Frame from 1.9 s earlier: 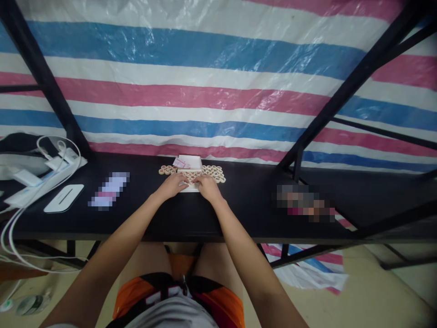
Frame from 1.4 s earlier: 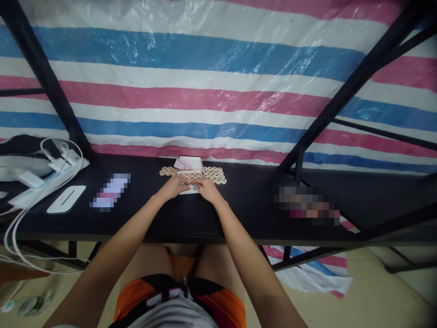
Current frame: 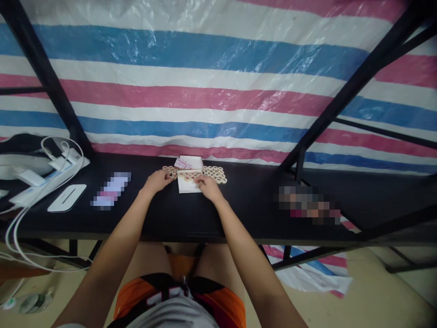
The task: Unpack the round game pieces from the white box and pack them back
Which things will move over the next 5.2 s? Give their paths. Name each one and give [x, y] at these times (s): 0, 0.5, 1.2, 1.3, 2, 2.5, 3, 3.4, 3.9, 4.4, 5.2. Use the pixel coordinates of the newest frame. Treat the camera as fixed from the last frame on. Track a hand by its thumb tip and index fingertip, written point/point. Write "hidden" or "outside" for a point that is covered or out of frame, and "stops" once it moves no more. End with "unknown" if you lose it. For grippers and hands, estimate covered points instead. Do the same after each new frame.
left hand: [172, 179]/[169, 181] [172, 177]/[171, 177] [194, 186]/[193, 187] [196, 189]/[197, 187] [202, 195]/[203, 190] [198, 192]/[198, 187] [197, 190]/[197, 187] [198, 191]/[198, 187] [177, 171]/[178, 171] [161, 180]/[162, 180] [165, 175]/[165, 174]
right hand: [202, 183]/[194, 183] [202, 183]/[194, 182] [208, 183]/[200, 182] [207, 182]/[200, 181] [203, 180]/[198, 178] [205, 179]/[200, 175] [202, 182]/[198, 178] [203, 183]/[195, 184] [204, 182]/[196, 181] stops

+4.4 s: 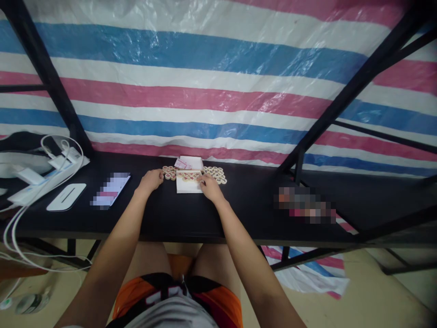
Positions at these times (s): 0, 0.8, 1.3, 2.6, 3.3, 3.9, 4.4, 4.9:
left hand: [161, 180]/[163, 180] [165, 175]/[165, 174] [188, 185]/[188, 185] [174, 187]/[170, 184] [172, 182]/[171, 183] [173, 181]/[176, 178] unknown

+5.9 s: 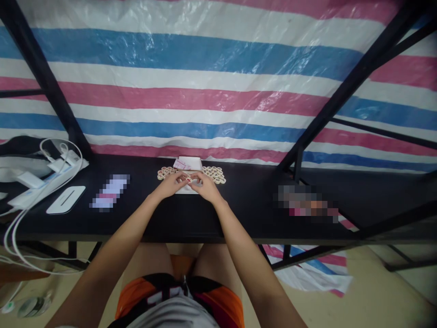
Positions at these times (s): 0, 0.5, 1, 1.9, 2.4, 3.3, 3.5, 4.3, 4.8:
round wooden game piece: [188, 179] [163, 170] hidden hidden hidden hidden hidden hidden hidden
round wooden game piece: hidden hidden hidden [188, 186] [187, 186] [168, 172] [156, 174] hidden hidden
left hand: [189, 181]/[189, 179] [167, 174]/[166, 172] [167, 181]/[163, 182] [184, 186]/[183, 188] [187, 188]/[187, 190] [170, 178]/[170, 175] [159, 178]/[157, 176] [172, 179]/[168, 181] [183, 188]/[177, 191]

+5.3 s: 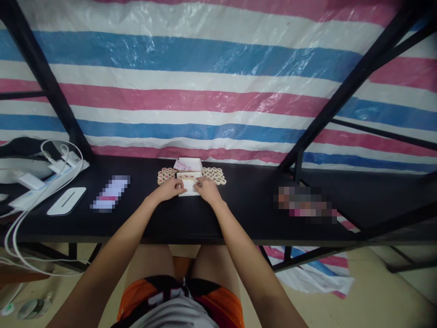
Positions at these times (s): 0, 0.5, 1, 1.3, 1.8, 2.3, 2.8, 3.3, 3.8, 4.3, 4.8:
round wooden game piece: hidden [187, 181] [184, 180] [173, 184] [173, 186] hidden hidden hidden hidden hidden hidden
round wooden game piece: hidden hidden hidden hidden hidden hidden hidden hidden [186, 180] [182, 180] [166, 184]
left hand: [187, 190]/[182, 190] [186, 187]/[187, 180] [185, 185]/[185, 183] [174, 188]/[174, 185] [178, 190]/[173, 190] [177, 188]/[174, 188] [178, 188]/[176, 188] [182, 190]/[180, 190] [185, 186]/[186, 182] [184, 184]/[184, 182] [163, 186]/[164, 186]
right hand: [197, 184]/[196, 179] [188, 184]/[187, 178] [189, 182]/[187, 178] [190, 183]/[189, 180] [193, 183]/[191, 178] [186, 186]/[187, 180] [190, 185]/[190, 183] [194, 186]/[189, 183] [187, 183]/[185, 179] [195, 174]/[193, 178] unknown

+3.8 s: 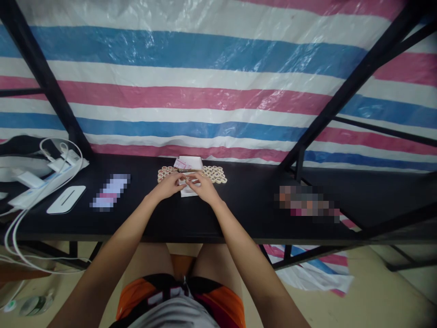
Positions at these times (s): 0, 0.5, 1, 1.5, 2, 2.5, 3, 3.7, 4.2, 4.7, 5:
round wooden game piece: [186, 179] [182, 179] [166, 183] hidden hidden hidden hidden hidden hidden hidden hidden
left hand: [186, 185]/[186, 180] [184, 182]/[184, 180] [163, 185]/[164, 185] [173, 190]/[172, 188] [175, 186]/[171, 172] [177, 185]/[167, 168] [178, 184]/[173, 167] [176, 181]/[175, 172] [180, 181]/[180, 180] [173, 183]/[169, 185] [174, 184]/[171, 186]
right hand: [188, 181]/[186, 177] [195, 173]/[194, 176] unknown

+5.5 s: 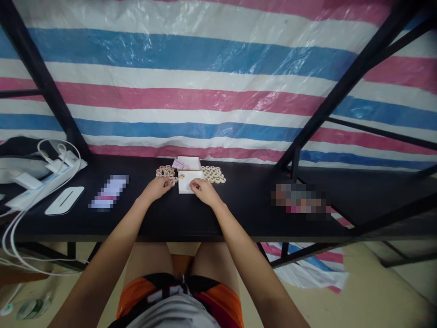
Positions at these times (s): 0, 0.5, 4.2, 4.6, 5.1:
right hand: [192, 186]/[190, 188] [192, 188]/[189, 189] [182, 178]/[181, 177] [187, 185]/[186, 182] [185, 188]/[186, 182]

